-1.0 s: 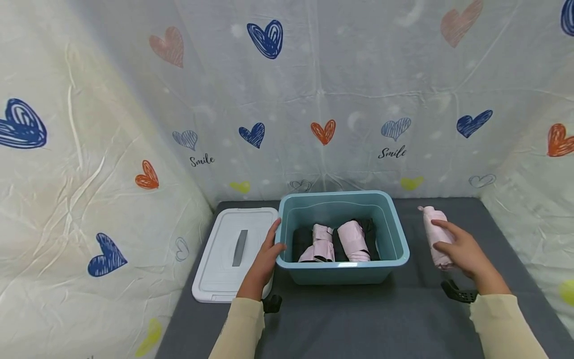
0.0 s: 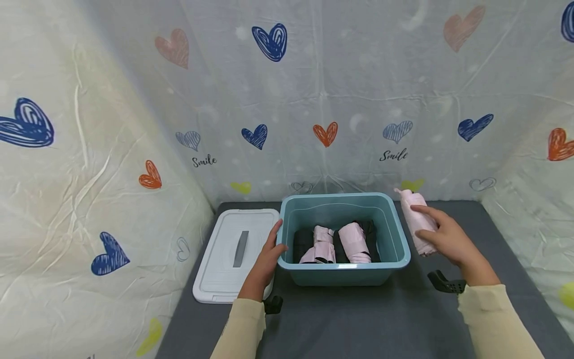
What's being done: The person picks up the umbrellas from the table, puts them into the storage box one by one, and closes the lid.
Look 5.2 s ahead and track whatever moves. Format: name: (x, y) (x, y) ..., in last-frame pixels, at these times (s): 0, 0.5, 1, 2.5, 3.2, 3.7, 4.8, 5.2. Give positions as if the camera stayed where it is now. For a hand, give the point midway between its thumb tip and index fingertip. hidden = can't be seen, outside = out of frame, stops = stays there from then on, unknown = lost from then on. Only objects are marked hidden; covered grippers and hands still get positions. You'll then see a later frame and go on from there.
folded pink umbrella: (419, 222) (402, 216) (383, 217) (348, 234) (340, 234) (334, 242) stops
right hand: (394, 217) (377, 212) (358, 215) (326, 230) (315, 229) (317, 224) (329, 225) (336, 231)

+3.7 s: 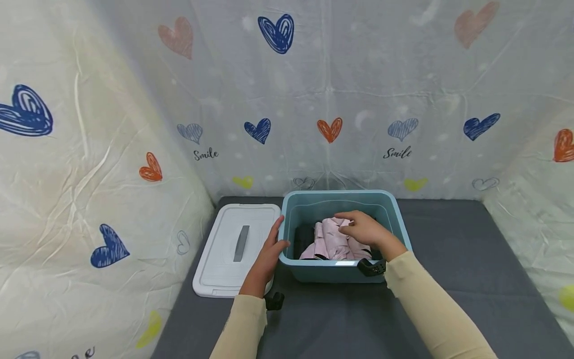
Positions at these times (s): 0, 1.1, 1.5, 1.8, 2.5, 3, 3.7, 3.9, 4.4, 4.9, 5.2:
left hand: (269, 227) (266, 222) (255, 221) (249, 222) (232, 226) (228, 229) (228, 230) (227, 231) (227, 237) stops
right hand: (319, 221) (332, 222) (338, 228) (344, 232) (356, 244) (361, 251) (366, 262) stops

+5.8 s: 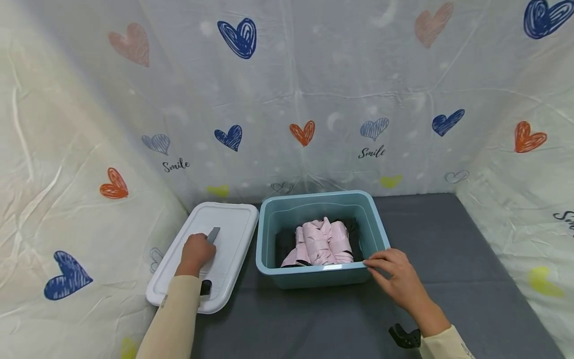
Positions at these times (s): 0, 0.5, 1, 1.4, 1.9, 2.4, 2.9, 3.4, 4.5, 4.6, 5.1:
white box lid with gray handle: (207, 246) (200, 243) (196, 237) (195, 233) (200, 230) (213, 229) (228, 228) (246, 228) (270, 231) (272, 231) (278, 230)
left hand: (195, 244) (189, 242) (183, 232) (183, 228) (188, 223) (202, 220) (215, 221) (232, 222) (255, 226) (256, 226) (264, 225)

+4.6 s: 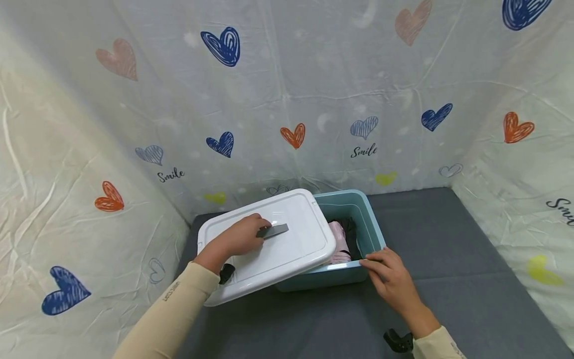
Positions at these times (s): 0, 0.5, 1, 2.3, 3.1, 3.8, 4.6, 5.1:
white box lid with gray handle: (266, 234) (273, 233) (280, 232) (300, 228) (309, 227) stops
left hand: (251, 231) (259, 229) (266, 229) (286, 223) (296, 222) (303, 220) (290, 217) (256, 209)
right hand: (345, 262) (346, 263) (349, 263) (353, 256) (354, 256) (357, 254) (356, 252) (348, 247)

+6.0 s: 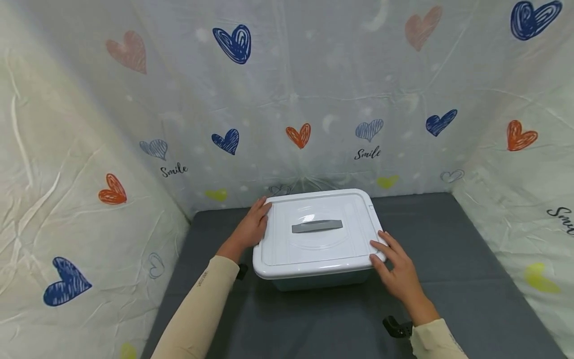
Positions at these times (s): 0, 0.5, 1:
right hand: (353, 246) (356, 229) (356, 229)

